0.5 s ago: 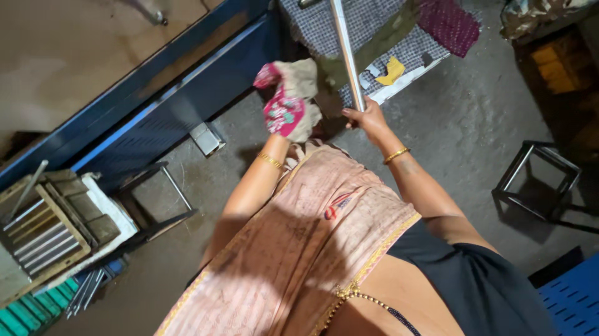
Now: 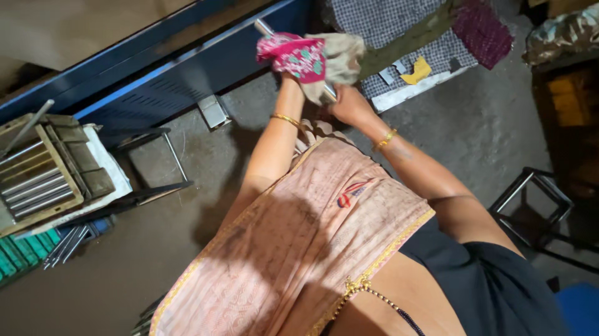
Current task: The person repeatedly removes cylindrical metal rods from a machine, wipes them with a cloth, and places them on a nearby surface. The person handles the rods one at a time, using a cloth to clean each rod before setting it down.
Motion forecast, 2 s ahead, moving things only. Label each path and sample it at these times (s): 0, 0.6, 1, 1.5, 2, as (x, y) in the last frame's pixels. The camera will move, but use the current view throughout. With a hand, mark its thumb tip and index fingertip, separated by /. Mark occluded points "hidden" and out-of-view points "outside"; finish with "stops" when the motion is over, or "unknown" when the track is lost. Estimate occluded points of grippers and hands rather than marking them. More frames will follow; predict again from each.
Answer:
shiny cylindrical metal rod: (301, 63) (285, 62) (271, 67) (275, 68) (270, 57)
pink floral and beige cloth: (309, 60) (240, 35) (235, 27) (228, 38) (207, 30)
left hand: (327, 36)/(319, 20) (273, 18)/(262, 1) (267, 25)/(254, 5) (264, 21)/outside (242, 20)/outside
right hand: (322, 103)/(330, 93) (324, 119)/(328, 107) (321, 127)/(320, 120) (326, 128)/(331, 115) (339, 115)/(345, 103)

